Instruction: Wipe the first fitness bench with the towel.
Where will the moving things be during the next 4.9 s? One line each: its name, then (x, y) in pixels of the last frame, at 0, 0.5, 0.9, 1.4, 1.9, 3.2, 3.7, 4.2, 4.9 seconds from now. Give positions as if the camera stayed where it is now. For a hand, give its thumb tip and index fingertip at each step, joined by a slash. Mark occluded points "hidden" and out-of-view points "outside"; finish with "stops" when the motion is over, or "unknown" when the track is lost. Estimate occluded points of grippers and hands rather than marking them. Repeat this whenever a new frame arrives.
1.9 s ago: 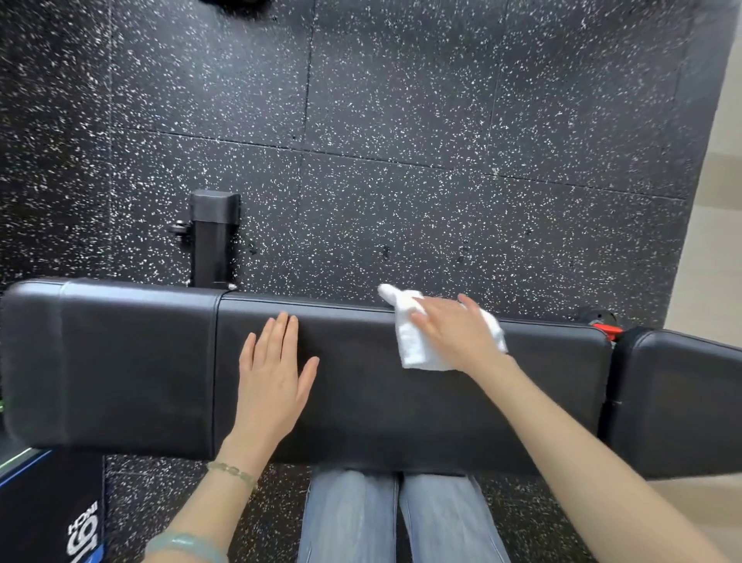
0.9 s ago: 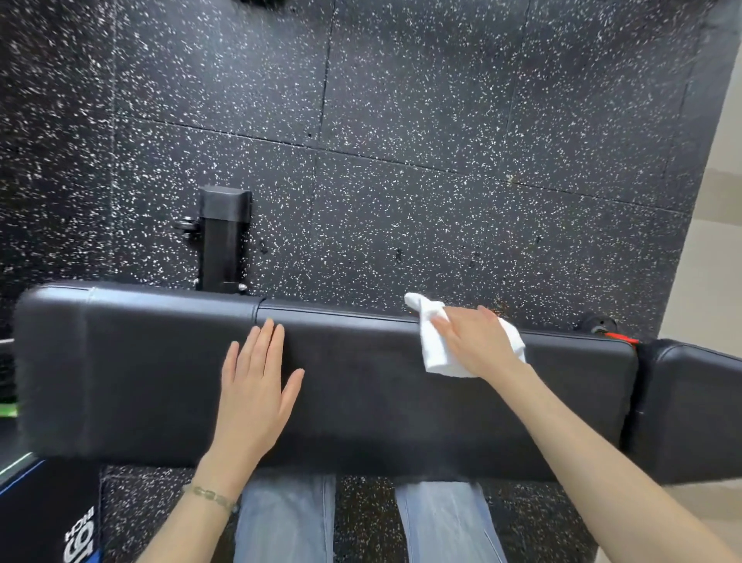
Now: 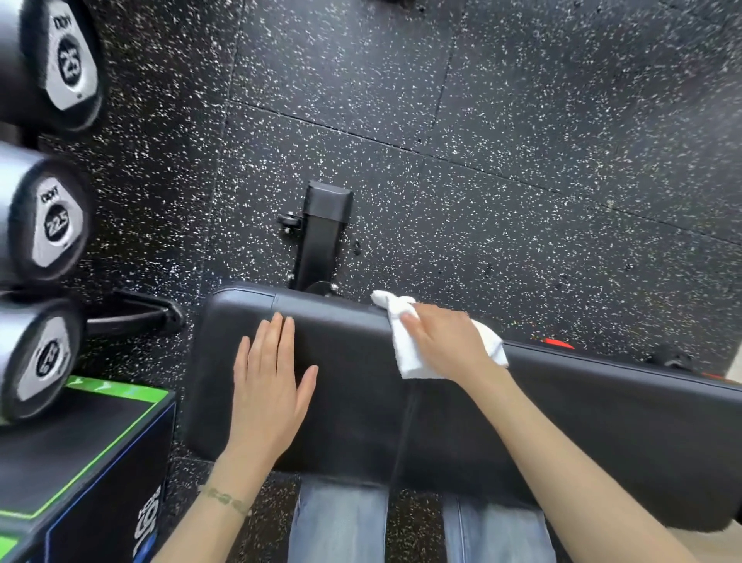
white towel: (437, 339) (378, 328) (270, 304) (281, 312) (217, 340) (446, 345) (506, 353) (492, 352) (668, 387)
left hand: (309, 364)/(281, 323) (278, 376)/(252, 337) (262, 385)/(233, 351) (234, 413)/(206, 382) (241, 436)/(208, 410) (349, 393)/(324, 350) (406, 396)/(382, 350) (444, 406)/(422, 361) (485, 393)/(452, 349)
right hand: (405, 311)/(403, 311) (351, 306)/(347, 293) (228, 280)/(242, 276) (247, 287)/(258, 284) (198, 373)/(200, 350) (414, 341)/(413, 300) (486, 336)/(479, 317) (470, 347)/(468, 328) (638, 359)/(619, 356)

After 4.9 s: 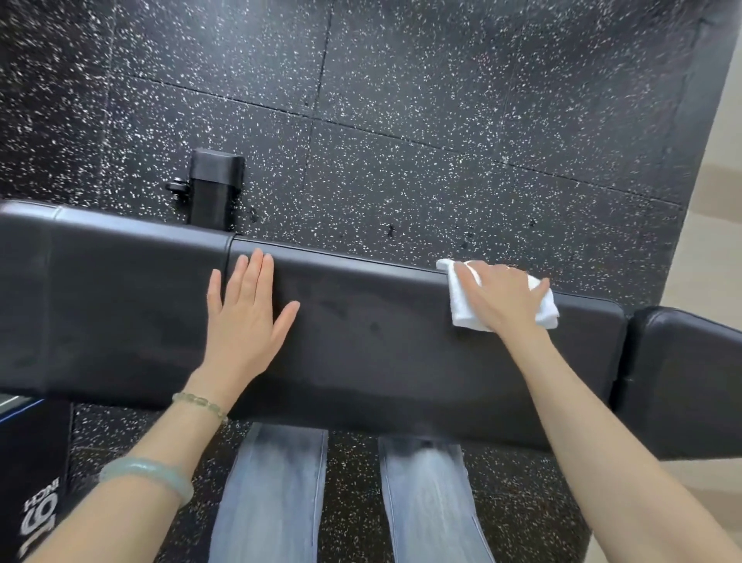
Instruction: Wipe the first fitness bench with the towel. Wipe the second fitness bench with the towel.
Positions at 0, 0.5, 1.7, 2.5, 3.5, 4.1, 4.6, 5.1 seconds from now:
white towel: (499, 296) (333, 272) (364, 434) hidden hidden hidden hidden hidden
left hand: (290, 301)/(260, 261) (228, 320)/(215, 276) (229, 440)/(231, 380) unknown
right hand: (461, 266)/(463, 275) (294, 277)/(310, 249) (363, 453)/(351, 429) unknown

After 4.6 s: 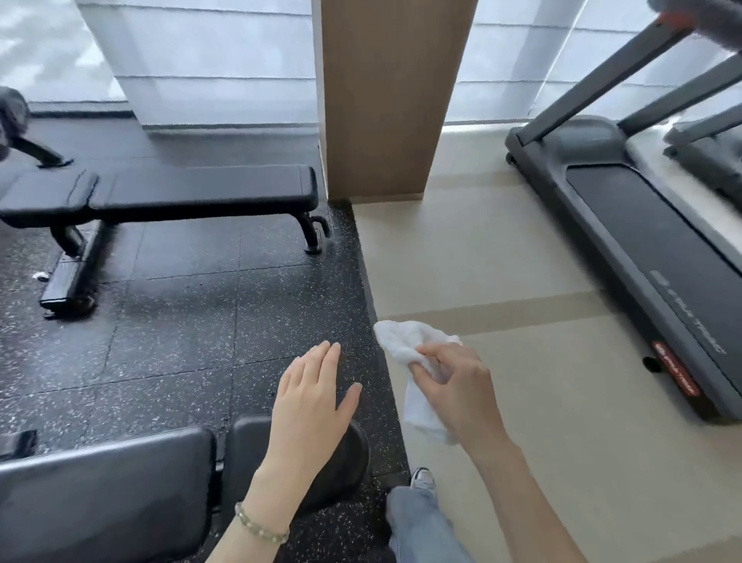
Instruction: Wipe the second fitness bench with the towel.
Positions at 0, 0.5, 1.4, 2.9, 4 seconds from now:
white towel: (422, 374) (460, 260) (326, 111) (274, 145) (293, 181)
left hand: (356, 383)/(333, 354) (412, 278)/(380, 269) (295, 124)/(273, 126) (241, 153)/(234, 148) (272, 188)/(265, 182)
right hand: (411, 369)/(414, 356) (452, 262)/(450, 251) (319, 113)/(316, 105) (270, 141)/(271, 145) (283, 178)/(287, 170)

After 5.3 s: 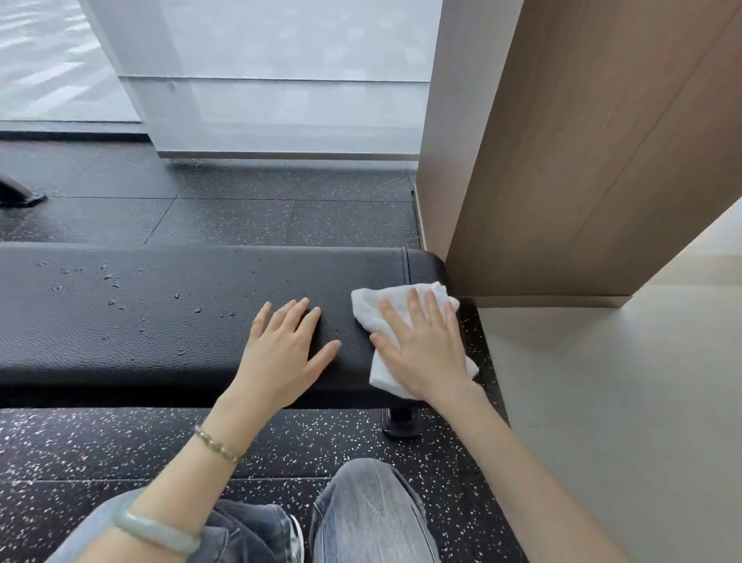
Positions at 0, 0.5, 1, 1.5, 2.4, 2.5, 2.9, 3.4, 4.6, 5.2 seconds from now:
white towel: (412, 337) (408, 267) (421, 369) (390, 267) (354, 283) (354, 322) (352, 291) (326, 343) (286, 266) (285, 281)
left hand: (336, 342)/(312, 311) (354, 349)/(330, 298) (350, 352)/(325, 298) (328, 346)/(302, 292) (308, 355)/(277, 295) (307, 364)/(277, 297) (286, 364)/(259, 295) (240, 327)/(231, 292) (219, 330)/(233, 296) (210, 348)/(206, 306)
right hand: (377, 333)/(383, 297) (389, 257)/(395, 239) (395, 368)/(404, 343) (360, 258)/(367, 239) (318, 278)/(325, 254) (313, 316)/(320, 287) (313, 282)/(321, 257) (281, 345)/(290, 304) (248, 263)/(257, 242) (244, 277)/(254, 252)

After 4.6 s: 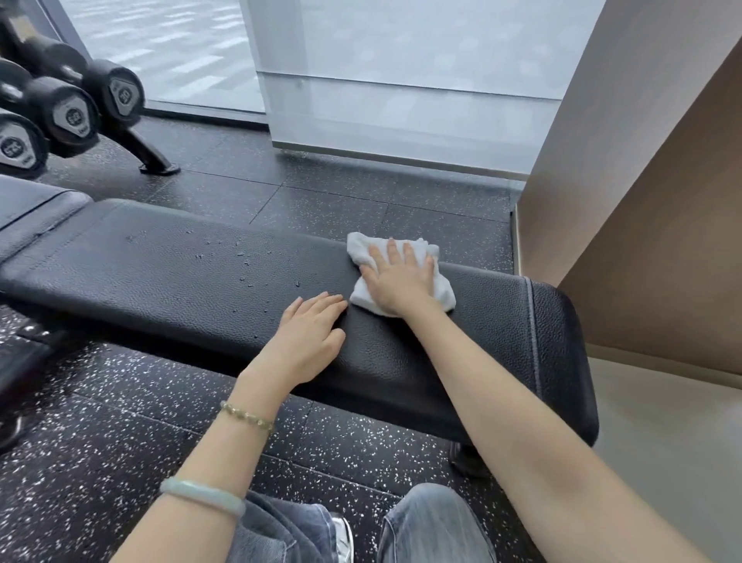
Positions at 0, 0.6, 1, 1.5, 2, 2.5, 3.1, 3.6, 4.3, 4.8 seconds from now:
white towel: (399, 274) (398, 289) (387, 355) (352, 262) (312, 327) (293, 300) (287, 255) (248, 254) (173, 272) (145, 281)
left hand: (337, 328)/(348, 295) (334, 346)/(327, 301) (270, 331)/(254, 291) (223, 302)/(220, 265) (213, 301)/(219, 263) (192, 292)/(220, 263) (138, 285)/(153, 252) (121, 267)/(155, 256) (68, 267)/(100, 249) (65, 273)/(95, 258)
right hand: (365, 265)/(374, 244) (362, 278)/(372, 254) (342, 343)/(351, 308) (318, 249)/(330, 229) (270, 306)/(300, 280) (255, 282)/(282, 259) (249, 241)/(274, 225) (212, 241)/(236, 221) (124, 255)/(170, 237) (96, 271)/(141, 251)

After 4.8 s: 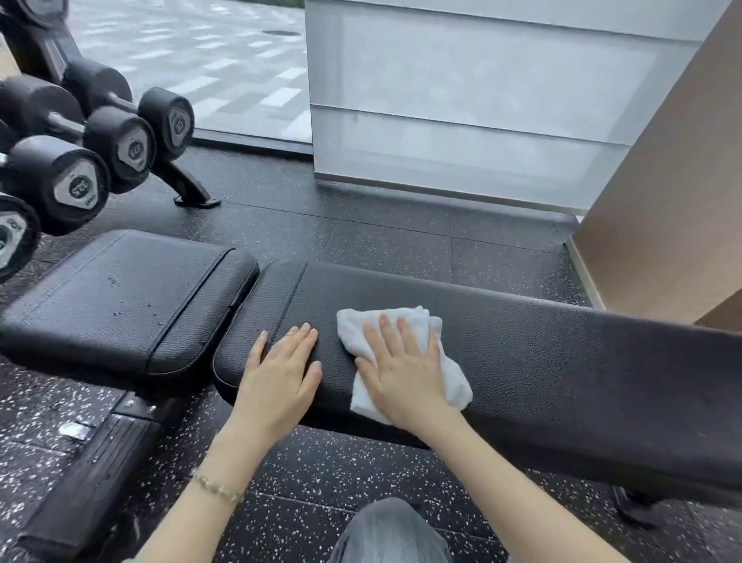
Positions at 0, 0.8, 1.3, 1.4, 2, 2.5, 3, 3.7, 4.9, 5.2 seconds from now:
white towel: (401, 362) (368, 331) (352, 291) (347, 282) (345, 278) (346, 351) (290, 276) (260, 303) (198, 319) (201, 263)
left hand: (316, 361)/(312, 334) (306, 361)/(312, 333) (311, 363)/(315, 329) (312, 365)/(314, 330) (316, 366)/(315, 326) (216, 378)/(191, 348) (204, 382)/(190, 357) (195, 400)/(179, 352) (124, 367)/(103, 347) (103, 369)/(93, 334)
right hand: (360, 357)/(366, 324) (328, 326)/(332, 295) (317, 286)/(320, 262) (312, 277)/(314, 256) (310, 279)/(310, 258) (314, 365)/(290, 327) (251, 274)/(252, 261) (218, 309)/(219, 282) (153, 329)/(148, 304) (157, 262)/(163, 243)

